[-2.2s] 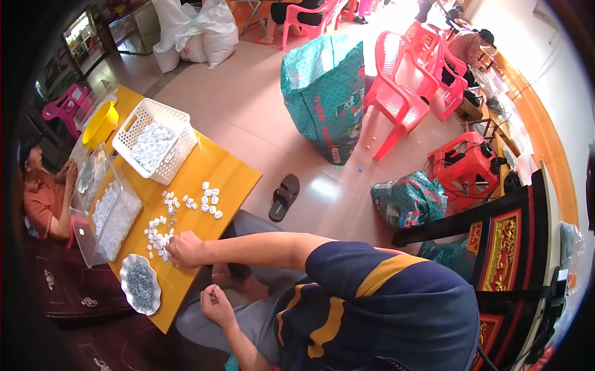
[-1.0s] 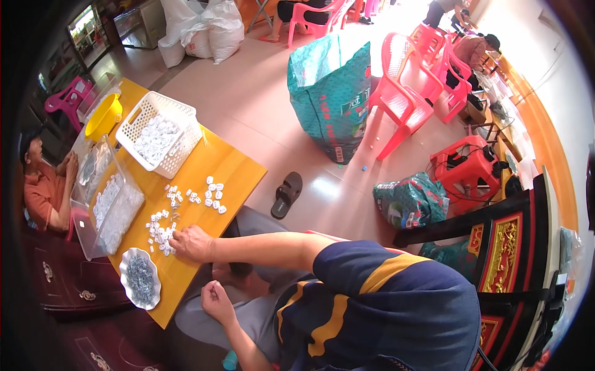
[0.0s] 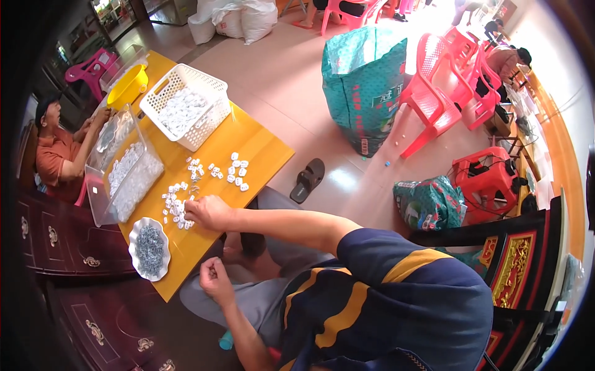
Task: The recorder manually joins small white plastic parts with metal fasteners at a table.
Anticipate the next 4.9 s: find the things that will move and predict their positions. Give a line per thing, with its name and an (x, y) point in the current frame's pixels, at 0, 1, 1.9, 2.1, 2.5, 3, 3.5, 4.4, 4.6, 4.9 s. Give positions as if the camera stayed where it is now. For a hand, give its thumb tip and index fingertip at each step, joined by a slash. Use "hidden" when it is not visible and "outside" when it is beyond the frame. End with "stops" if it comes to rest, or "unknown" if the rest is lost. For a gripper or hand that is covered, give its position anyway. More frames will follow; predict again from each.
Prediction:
left hand: (216, 261)/(217, 261) (219, 257)/(222, 259) (226, 255)/(227, 254) (224, 256)/(225, 257) (225, 257)/(226, 259) (227, 256)/(228, 257) (230, 248)/(232, 248) stops
right hand: (189, 216)/(194, 211) (229, 256)/(231, 257) (229, 253)/(234, 256) (230, 254)/(235, 256) (233, 253)/(232, 252) (232, 252)/(233, 250) (240, 240)/(236, 238) (239, 246)/(239, 241) stops

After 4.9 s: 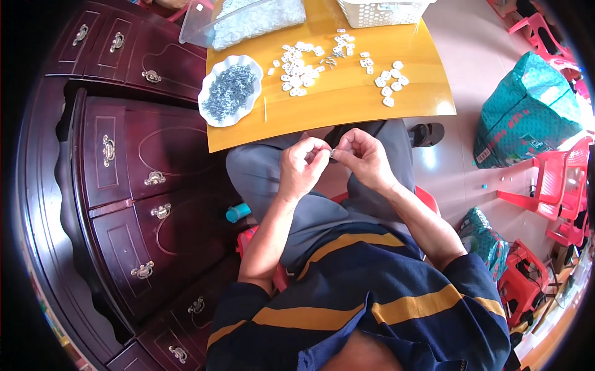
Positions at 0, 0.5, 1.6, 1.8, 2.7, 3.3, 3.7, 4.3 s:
small white plastic insert: (333, 152) (337, 142) (335, 143) (337, 142) (335, 145) (335, 145) (335, 145) (339, 141)
small metal fastener: (331, 151) (333, 139) (332, 139) (334, 138) (332, 142) (333, 142) hidden hidden
white plastic housing with holes: hidden hidden (283, 90) (293, 93) (329, 137) (330, 138) (332, 140) (335, 136)
left hand: (326, 152)/(326, 151) (292, 102)/(289, 95) (291, 94)/(287, 89) (299, 100)/(298, 95) (325, 137)/(329, 131) (330, 138)/(331, 131) (329, 140)/(332, 133) (343, 151)/(338, 127)
right hand: (335, 154)/(341, 151) (341, 142)/(346, 140) (340, 142)/(345, 139) (341, 140)/(344, 137) (340, 143)/(336, 139) (340, 143)/(336, 141) (340, 142)/(338, 139) (345, 137)/(347, 133)

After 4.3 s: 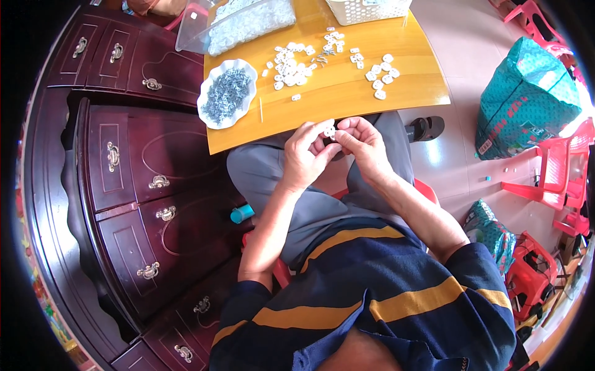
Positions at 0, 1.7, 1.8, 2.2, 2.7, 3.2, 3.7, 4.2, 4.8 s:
left hand: (338, 146)/(331, 122) (324, 140)/(329, 126) (324, 140)/(329, 127) (325, 140)/(329, 131) (322, 141)/(329, 133) (324, 139)/(328, 131) (324, 138)/(328, 132) (327, 141)/(329, 135) (336, 148)/(334, 129)

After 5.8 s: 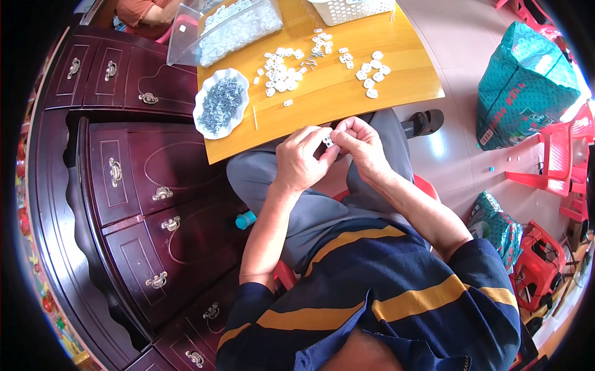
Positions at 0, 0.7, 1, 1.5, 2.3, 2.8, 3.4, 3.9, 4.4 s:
white plastic housing with holes: (328, 141) (328, 140) (330, 137) (333, 131) (364, 75) (372, 78) stops
left hand: (335, 146)/(331, 131) (333, 143)/(333, 133) (336, 140)/(334, 128) (336, 133)/(336, 125) (363, 85)/(363, 78) (328, 85)/(314, 68) (328, 95)/(322, 81) (325, 127)/(319, 121) (324, 127)/(321, 130)
right hand: (335, 133)/(337, 133) (336, 131)/(340, 135) (340, 128)/(344, 132) (344, 126)/(349, 128) (358, 123)/(347, 127) (354, 124)/(348, 130) (359, 120)/(352, 126) (347, 98)/(343, 107) (304, 75)/(303, 71)

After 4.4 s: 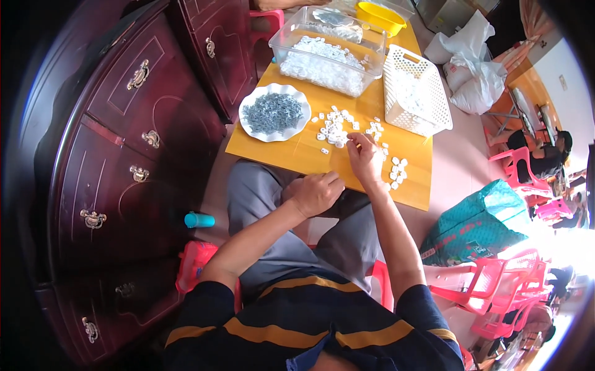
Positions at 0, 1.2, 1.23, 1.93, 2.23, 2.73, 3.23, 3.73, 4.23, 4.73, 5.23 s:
left hand: (341, 189)/(337, 189) (337, 189)/(335, 188) (337, 188)/(335, 187) (340, 201)/(340, 200) (337, 207)/(339, 205) (327, 207)/(326, 207) (328, 205)/(326, 205) (334, 201)/(333, 202) (335, 202)/(333, 202) (337, 204)/(335, 205) (338, 198)/(339, 196)
right hand: (349, 143)/(350, 140) (358, 177)/(357, 177) (357, 180)/(355, 180) (345, 205)/(340, 202) (342, 211)/(339, 210) (337, 209)/(334, 210) (340, 208)/(336, 209) (347, 207)/(343, 205) (345, 206)/(341, 204) (344, 209)/(340, 206) (349, 205)/(346, 202)

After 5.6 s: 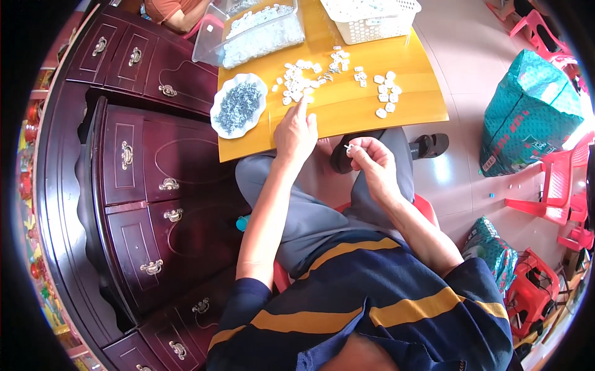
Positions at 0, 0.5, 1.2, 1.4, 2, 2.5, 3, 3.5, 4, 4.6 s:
small metal fastener: (346, 147) (348, 143) (353, 141) (352, 145) (332, 170) (332, 172) hidden hidden hidden hidden
small white plastic insert: (350, 149) (352, 146) (357, 144) (354, 148) (336, 170) (335, 172) (334, 173) hidden hidden hidden
white plastic housing with holes: (308, 92) (320, 109) (298, 139) (297, 158) (320, 166) (325, 169) (326, 172) (327, 175) (326, 176) (331, 169)
left hand: (312, 116)/(308, 98) (322, 114)/(320, 105) (299, 140)/(303, 137) (300, 162)/(302, 155) (323, 174)/(324, 160) (327, 175)/(328, 163) (332, 178)/(332, 166) (334, 182)/(334, 172) (334, 184)/(334, 173) (341, 175)/(335, 159)
right hand: (354, 147)/(351, 145) (357, 143)/(354, 142) (362, 143)/(358, 142) (360, 146)/(356, 144) (340, 167)/(336, 166) (338, 169)/(335, 168) (338, 170)/(335, 168) (335, 174)/(332, 176) (335, 174)/(333, 179) (345, 160)/(337, 169)

